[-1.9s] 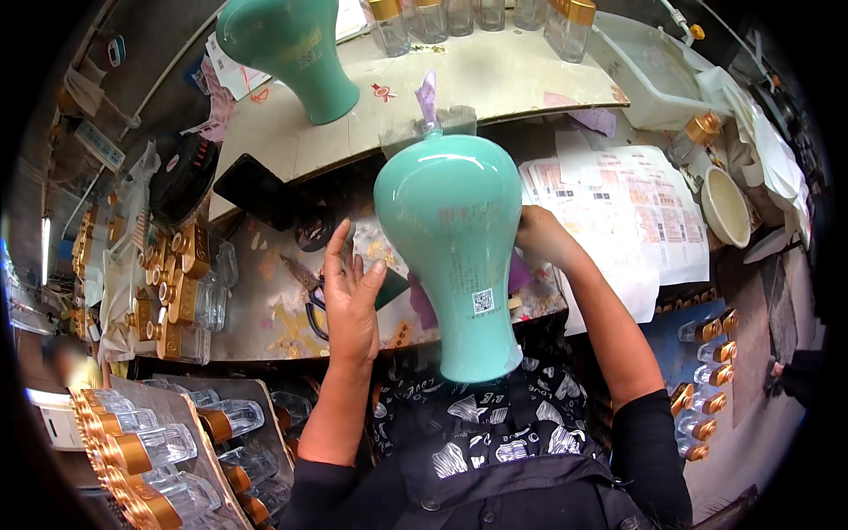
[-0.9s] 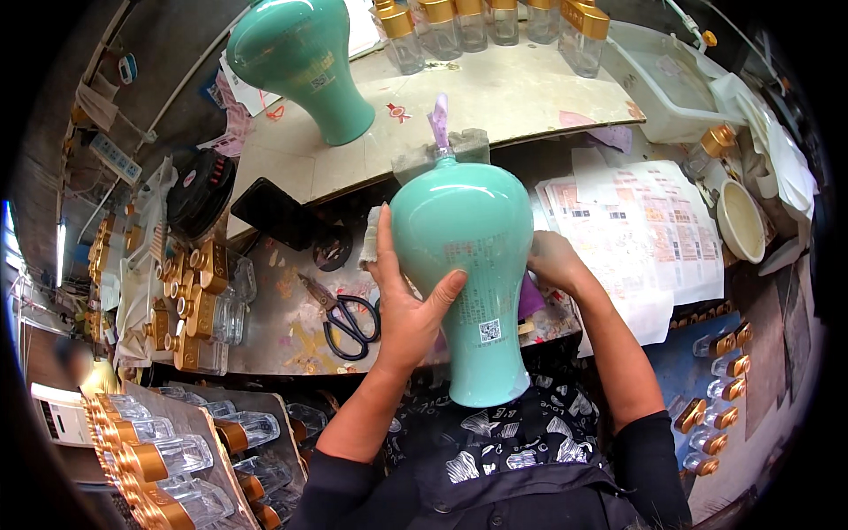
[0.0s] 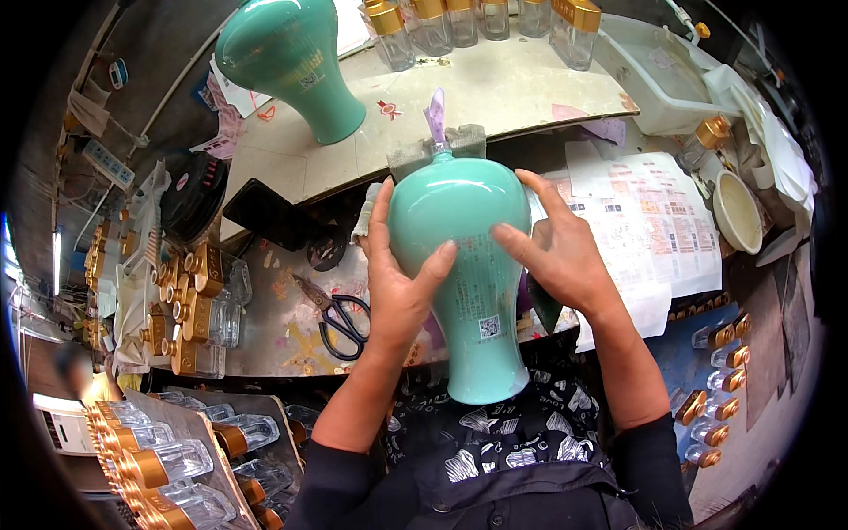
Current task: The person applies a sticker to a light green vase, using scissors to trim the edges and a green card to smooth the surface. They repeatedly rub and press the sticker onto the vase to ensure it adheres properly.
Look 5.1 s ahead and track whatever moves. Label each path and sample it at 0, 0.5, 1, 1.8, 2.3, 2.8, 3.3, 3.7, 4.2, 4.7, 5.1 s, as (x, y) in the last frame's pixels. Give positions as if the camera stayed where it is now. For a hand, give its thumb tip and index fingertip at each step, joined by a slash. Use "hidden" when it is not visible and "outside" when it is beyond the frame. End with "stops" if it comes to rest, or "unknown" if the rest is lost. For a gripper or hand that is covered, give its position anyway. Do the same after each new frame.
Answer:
dark green smoothing card: (545, 301) (540, 298) (541, 295) (536, 300) (536, 300) (535, 299) (535, 300) (535, 300) (534, 300) (540, 287) (546, 248)
right hand: (496, 233)/(527, 185) (484, 239)/(527, 178) (490, 222)/(526, 178) (481, 240)/(527, 177) (487, 239)/(528, 176) (490, 236)/(528, 178) (490, 237)/(528, 179) (490, 236)/(528, 179) (491, 236)/(527, 178) (518, 214)/(535, 188) (544, 246)/(555, 223)

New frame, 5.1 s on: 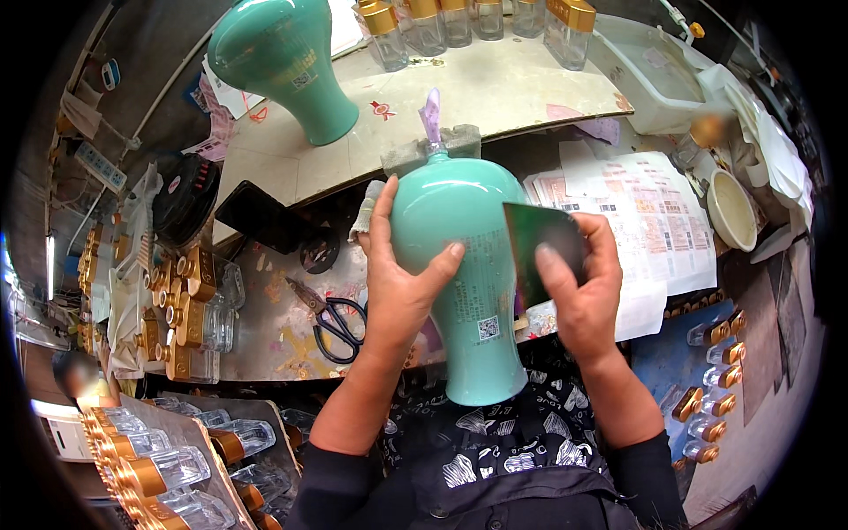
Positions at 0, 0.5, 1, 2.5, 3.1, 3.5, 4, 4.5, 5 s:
dark green smoothing card: (542, 249) (506, 261) (540, 257) (515, 296) stops
left hand: (459, 245)/(392, 183) (460, 245)/(396, 183) (442, 239)/(397, 182) (452, 242)/(401, 183) (445, 240)/(401, 182) (446, 242)/(403, 184) (450, 244)/(401, 182) (458, 246)/(401, 183) (453, 239)/(399, 183)
right hand: (540, 247)/(551, 224) (499, 269)/(520, 238) (555, 205)/(549, 215) (476, 229)/(528, 166) (466, 241)/(525, 162) (469, 241)/(524, 163) (474, 237)/(525, 165) stops

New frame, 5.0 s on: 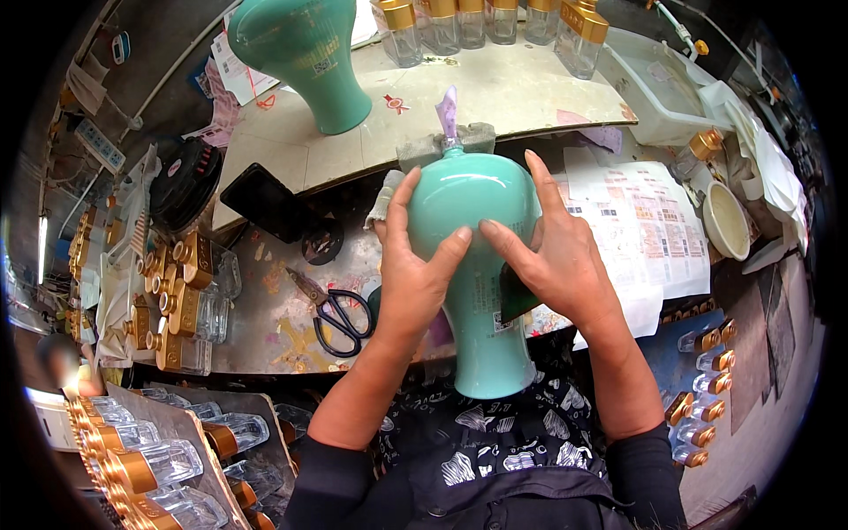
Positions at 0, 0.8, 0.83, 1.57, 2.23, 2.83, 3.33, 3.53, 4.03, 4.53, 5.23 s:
dark green smoothing card: (521, 291) (527, 297) (527, 297) (522, 295) (537, 268) (516, 237) (497, 247) (503, 259) (554, 249) (549, 259) (533, 286)
left hand: (468, 231)/(415, 174) (464, 235)/(420, 172) (464, 235)/(420, 173) (467, 233)/(419, 171) (470, 234)/(416, 173) (471, 242)/(417, 175) (452, 237)/(416, 176) (454, 233)/(415, 174) (472, 243)/(418, 174) (456, 223)/(417, 172) (462, 230)/(418, 173)
right hand: (490, 229)/(539, 164) (489, 233)/(537, 165) (489, 234)/(536, 164) (490, 235)/(537, 166) (528, 206)/(541, 182) (515, 242)/(534, 206) (522, 267)/(513, 253) (516, 292)/(506, 285) (558, 243)/(575, 218) (550, 227)/(555, 208) (490, 233)/(536, 175)

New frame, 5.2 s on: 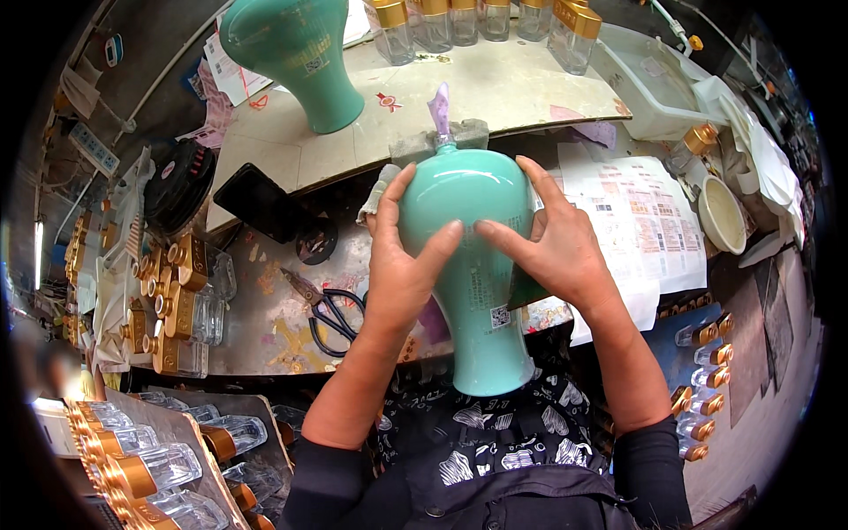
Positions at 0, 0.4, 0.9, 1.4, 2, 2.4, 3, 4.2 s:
dark green smoothing card: (529, 282) (526, 283) (529, 288) (526, 289) (526, 289) (528, 288) (539, 276) (514, 251)
right hand: (484, 229)/(530, 170) (485, 223)/(530, 172) (491, 226)/(529, 175) (486, 228)/(528, 175) (488, 229)/(528, 175) (496, 218)/(528, 175) (528, 200)/(531, 184) (516, 253)/(532, 217)

